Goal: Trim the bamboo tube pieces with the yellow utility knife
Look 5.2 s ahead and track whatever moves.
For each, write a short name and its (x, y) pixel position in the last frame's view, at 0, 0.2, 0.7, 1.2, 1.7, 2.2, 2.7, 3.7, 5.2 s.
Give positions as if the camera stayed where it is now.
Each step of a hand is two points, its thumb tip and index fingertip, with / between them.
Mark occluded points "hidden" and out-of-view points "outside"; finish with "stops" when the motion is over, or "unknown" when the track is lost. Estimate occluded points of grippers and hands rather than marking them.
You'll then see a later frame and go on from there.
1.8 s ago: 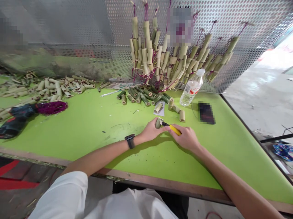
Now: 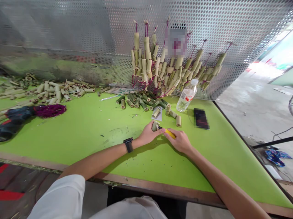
yellow utility knife: (168, 133) (168, 132) (173, 127) (171, 131) (171, 131) (171, 131) (172, 130) (171, 134) (169, 133)
right hand: (163, 132)/(163, 134) (163, 131)/(163, 133) (168, 126)/(168, 128) (165, 132)/(170, 137) (166, 132)/(171, 137) (166, 132)/(170, 137) (167, 130)/(168, 133) (165, 134)/(165, 136) (165, 133)/(163, 134)

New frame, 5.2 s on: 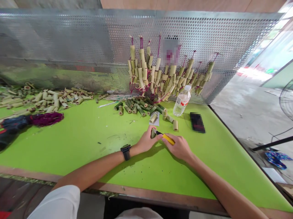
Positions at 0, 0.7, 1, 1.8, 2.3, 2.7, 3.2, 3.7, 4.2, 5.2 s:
yellow utility knife: (167, 138) (167, 139) (167, 139) (169, 136) (167, 138) (166, 138) (166, 139) (166, 139) (166, 139) (170, 134)
left hand: (164, 134)/(157, 131) (164, 135)/(157, 132) (164, 134)/(157, 132) (162, 133)/(156, 131) (163, 134)/(156, 131) (163, 134)/(156, 130) (163, 134)/(156, 130) (163, 134)/(157, 132) (163, 135)/(157, 134) (156, 130)/(153, 130)
right hand: (162, 138)/(161, 139) (162, 138)/(161, 140) (162, 138)/(161, 139) (164, 136)/(164, 135) (162, 137)/(161, 137) (160, 138)/(159, 138) (160, 138)/(159, 139) (160, 138)/(159, 139) (161, 139)/(160, 138) (165, 133)/(167, 135)

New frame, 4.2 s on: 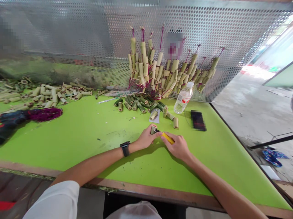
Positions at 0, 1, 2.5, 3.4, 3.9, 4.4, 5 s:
yellow utility knife: (166, 137) (171, 131) stops
left hand: (163, 132)/(157, 131) (156, 127)/(153, 128) (160, 130)/(155, 131) stops
right hand: (161, 136)/(160, 135) (166, 130)/(167, 132) (168, 131)/(170, 131) stops

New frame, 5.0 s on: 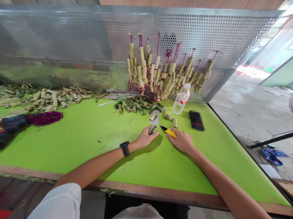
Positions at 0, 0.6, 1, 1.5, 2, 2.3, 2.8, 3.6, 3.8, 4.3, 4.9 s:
yellow utility knife: (170, 132) (170, 132) (170, 132) (170, 132) (170, 132) (169, 132) (170, 133) (170, 133) (169, 133) (167, 137) (166, 140)
left hand: (159, 132)/(153, 133) (160, 132)/(154, 133) (160, 133)/(154, 134) (160, 133)/(154, 134) (160, 133)/(155, 134) (160, 134)/(155, 134) (160, 133)/(155, 135) (160, 134)/(155, 135) (160, 133)/(156, 134) (163, 139)/(154, 124) (164, 140)/(156, 123)
right hand: (167, 133)/(169, 132) (167, 134)/(168, 132) (167, 134)/(168, 132) (167, 134)/(168, 132) (168, 134)/(169, 133) (168, 135)/(168, 133) (168, 135)/(168, 132) (168, 135)/(169, 133) (167, 134)/(168, 132) (162, 136)/(163, 136) (160, 140)/(159, 142)

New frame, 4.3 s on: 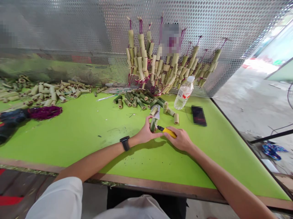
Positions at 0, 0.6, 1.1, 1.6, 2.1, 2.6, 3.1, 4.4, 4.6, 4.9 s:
yellow utility knife: (168, 132) (167, 135) (171, 128) (168, 135) (167, 135) (169, 133) (167, 136) (166, 135) (166, 135) (175, 126)
right hand: (163, 132)/(163, 131) (161, 135)/(160, 137) (166, 128)/(166, 127) (161, 134)/(161, 138) (161, 133)/(161, 134) (164, 132)/(164, 134) (163, 135)/(163, 138) (162, 134)/(162, 137) (161, 134)/(161, 138) (169, 125)/(169, 125)

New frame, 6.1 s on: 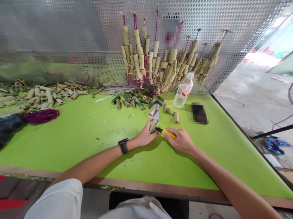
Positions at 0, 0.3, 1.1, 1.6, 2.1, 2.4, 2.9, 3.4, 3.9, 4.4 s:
yellow utility knife: (167, 133) (167, 133) (168, 132) (171, 129) (167, 134) (175, 125) (169, 132) (172, 126) (167, 134) (168, 131)
right hand: (163, 132)/(162, 135) (162, 132)/(163, 137) (163, 131)/(163, 135) (166, 128)/(166, 131) (162, 134)/(165, 140) (170, 124)/(170, 126) (164, 131)/(166, 136) (168, 126)/(167, 128) (161, 134)/(162, 138) (164, 129)/(165, 133)

